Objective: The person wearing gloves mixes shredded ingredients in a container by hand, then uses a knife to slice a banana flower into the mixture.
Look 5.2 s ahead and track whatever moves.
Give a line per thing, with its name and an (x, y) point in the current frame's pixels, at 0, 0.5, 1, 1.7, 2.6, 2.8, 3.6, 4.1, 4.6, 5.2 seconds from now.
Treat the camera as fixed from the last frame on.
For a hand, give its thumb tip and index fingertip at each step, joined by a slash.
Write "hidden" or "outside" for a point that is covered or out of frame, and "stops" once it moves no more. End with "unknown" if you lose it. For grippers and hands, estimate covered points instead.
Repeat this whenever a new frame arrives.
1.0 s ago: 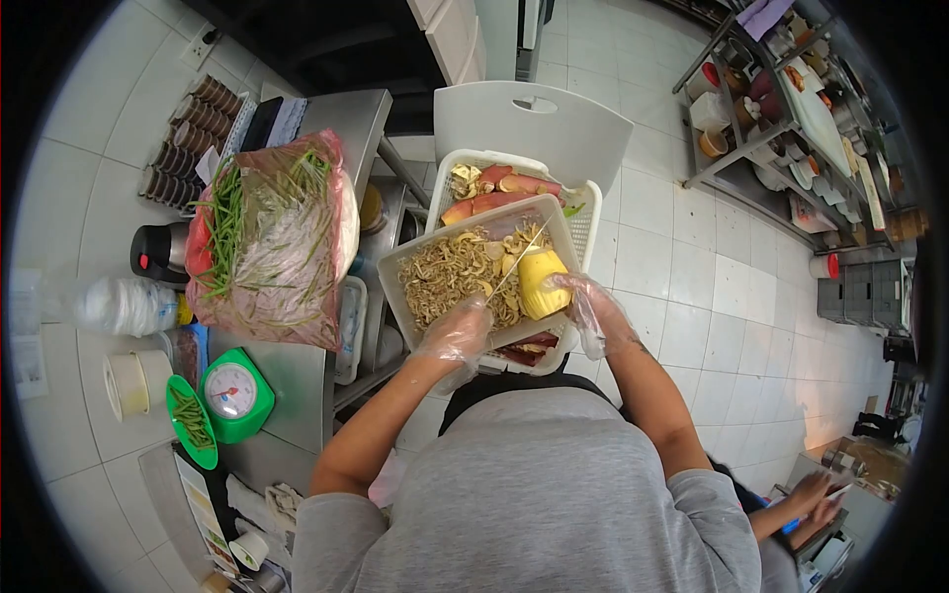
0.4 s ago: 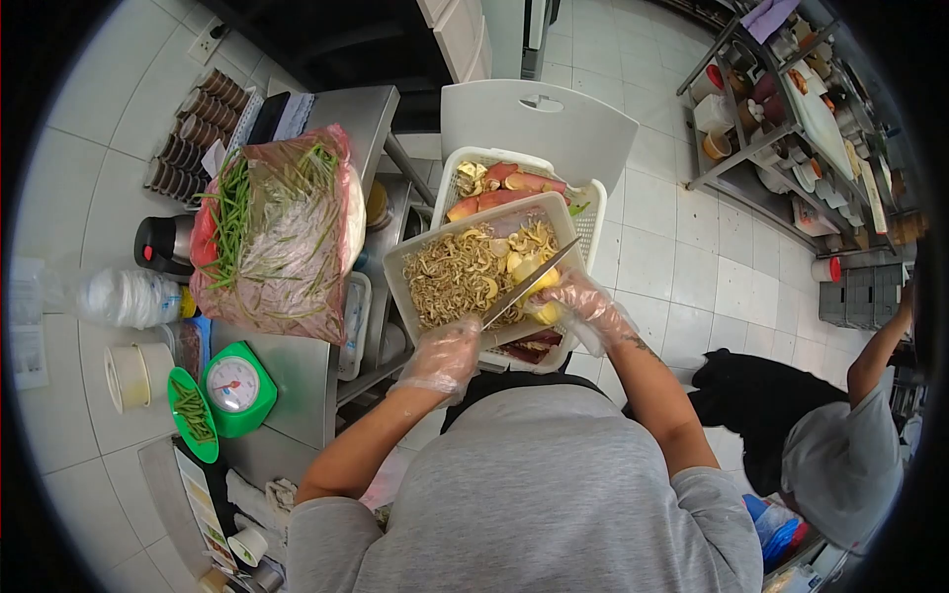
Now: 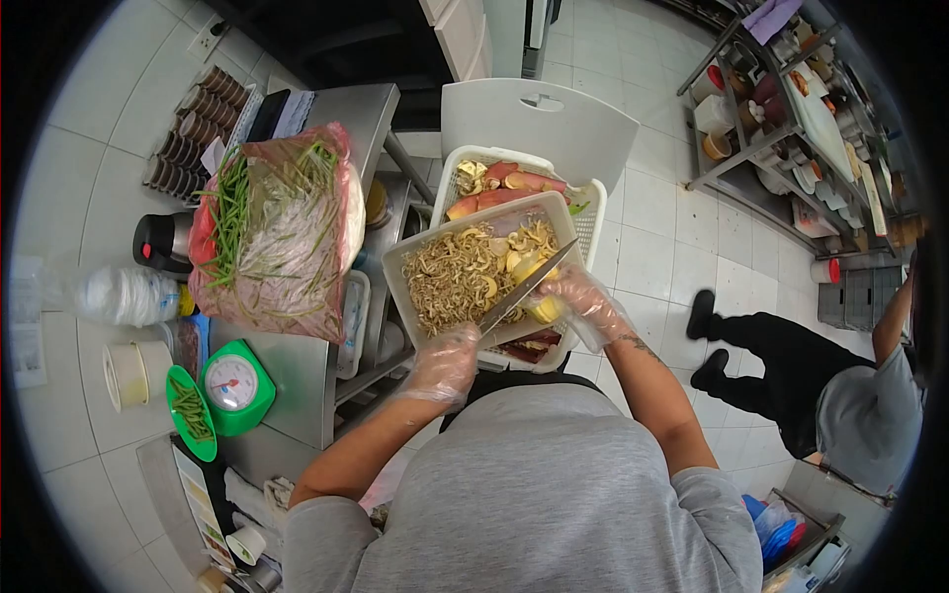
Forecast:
long kitchen knife: (522, 291) (552, 238) (544, 269) (541, 279) (533, 251) (535, 266) (529, 242) (544, 275) (549, 266) (553, 261)
yellow peeled banana flower: (538, 288) (536, 294) (552, 277) (556, 276) (539, 290) (545, 288) (533, 300) (565, 279) stops
left hand: (470, 340)/(466, 343) (512, 291)/(503, 291) (498, 330)/(493, 327) (491, 338)/(488, 334) (497, 308)/(488, 302) (486, 320)/(479, 320) (501, 284)/(497, 283) (491, 333)/(485, 329) (502, 318)/(497, 313) (511, 311)/(500, 309)
right hand: (537, 289)/(533, 276) (525, 307)/(533, 270) (542, 293)/(552, 256) (546, 287)/(551, 253) (540, 281)/(528, 270) (543, 279)/(529, 253) (523, 305)/(525, 288) (562, 284)/(550, 252) (555, 273)/(547, 253) (562, 286)/(557, 256)

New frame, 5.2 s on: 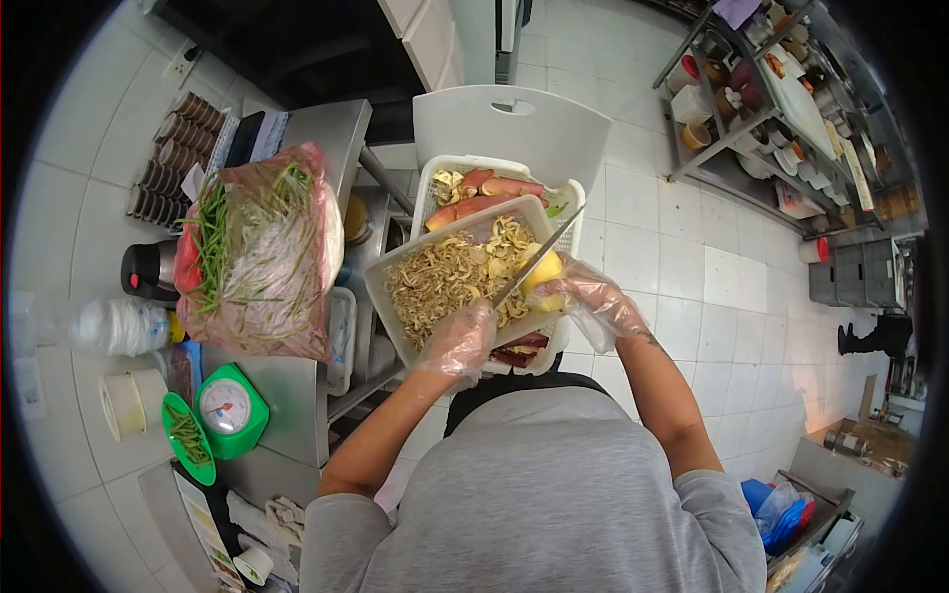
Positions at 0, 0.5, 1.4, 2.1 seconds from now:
long kitchen knife: (531, 265) (519, 280) (504, 256) (482, 272)
yellow peeled banana flower: (543, 279) (532, 284) (522, 285) (507, 281)
left hand: (493, 319)/(481, 317) (478, 333)/(469, 338) (482, 304)/(474, 297) (455, 322)/(450, 320)
right hand: (542, 290)/(536, 260) (529, 293)/(519, 262) (516, 309)/(525, 274) (500, 304)/(510, 268)

